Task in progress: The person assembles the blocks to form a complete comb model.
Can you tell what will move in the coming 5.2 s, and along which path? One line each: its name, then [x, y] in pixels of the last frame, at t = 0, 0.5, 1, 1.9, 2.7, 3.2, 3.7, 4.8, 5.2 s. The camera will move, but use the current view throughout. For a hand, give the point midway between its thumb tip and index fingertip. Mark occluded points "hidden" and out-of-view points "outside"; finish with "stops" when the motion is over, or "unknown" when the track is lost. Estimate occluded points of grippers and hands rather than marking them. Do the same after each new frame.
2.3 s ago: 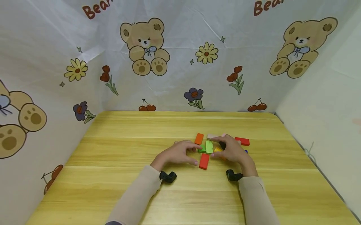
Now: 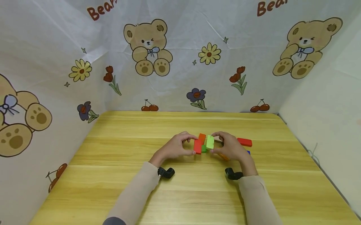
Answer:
red rectangular block: [197, 147] [182, 132] [171, 128] [169, 130] [172, 131] stops
light green rectangular block: [210, 142] [195, 139] [177, 143] [170, 143] stops
left hand: [199, 147] [183, 133] [173, 128] [170, 129] [173, 130] [173, 130] [171, 128] [171, 132] [173, 135]
right hand: [213, 144] [198, 142] [180, 145] [172, 145] [174, 142] [174, 142] [174, 143] [180, 135] [191, 129]

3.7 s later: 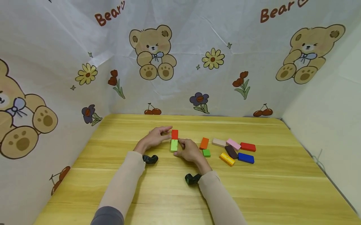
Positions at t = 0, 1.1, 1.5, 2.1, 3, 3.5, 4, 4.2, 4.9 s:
orange rectangular block: [204, 143] [204, 143] [204, 143] [204, 143] [206, 143] [205, 143] [204, 140] [201, 138] [186, 146]
left hand: [174, 132] [174, 136] [176, 138] [178, 142] stops
right hand: [177, 146] [184, 138] [195, 133] [207, 139] [208, 144] [207, 144] [205, 141] [204, 141] [188, 147]

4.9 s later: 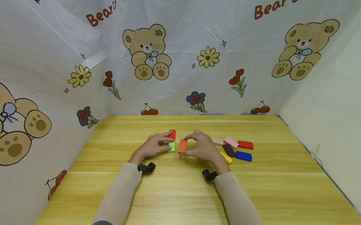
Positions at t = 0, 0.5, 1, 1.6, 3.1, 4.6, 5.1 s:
orange rectangular block: [183, 146] [174, 154] [171, 158] stops
right hand: [185, 147] [176, 155] [173, 159] [172, 159] [180, 152] [206, 147] [206, 154]

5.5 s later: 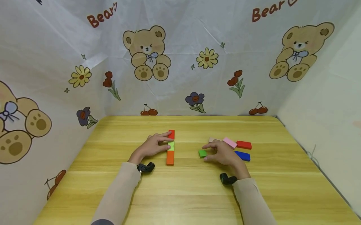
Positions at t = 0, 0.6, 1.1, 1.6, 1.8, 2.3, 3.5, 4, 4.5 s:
small green square block: [202, 154] [202, 154] [202, 154] [201, 147] [198, 145] [188, 144] [170, 165] stops
right hand: [206, 155] [206, 156] [206, 156] [204, 149] [202, 147] [191, 146] [173, 167] [174, 170] [173, 170]

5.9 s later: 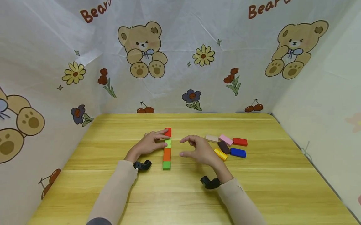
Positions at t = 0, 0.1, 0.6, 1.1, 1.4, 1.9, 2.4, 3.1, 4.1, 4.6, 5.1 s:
yellow block: [221, 154] [221, 154] [221, 154] [221, 154] [221, 154] [221, 154] [220, 155] [216, 158] [200, 153] [191, 159] [179, 164]
right hand: [182, 150] [185, 147] [200, 140] [217, 143] [220, 146] [221, 155] [222, 157] [217, 160] [201, 155] [192, 160] [179, 168]

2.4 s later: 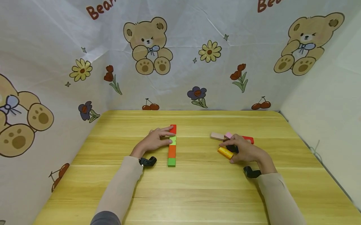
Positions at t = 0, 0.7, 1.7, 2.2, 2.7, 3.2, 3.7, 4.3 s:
yellow block: [226, 153] [222, 156] [206, 151] [196, 156] [184, 162] [174, 170] [173, 174] [171, 174]
right hand: [227, 155] [223, 158] [206, 153] [197, 158] [184, 165] [173, 173] [173, 177] [170, 178]

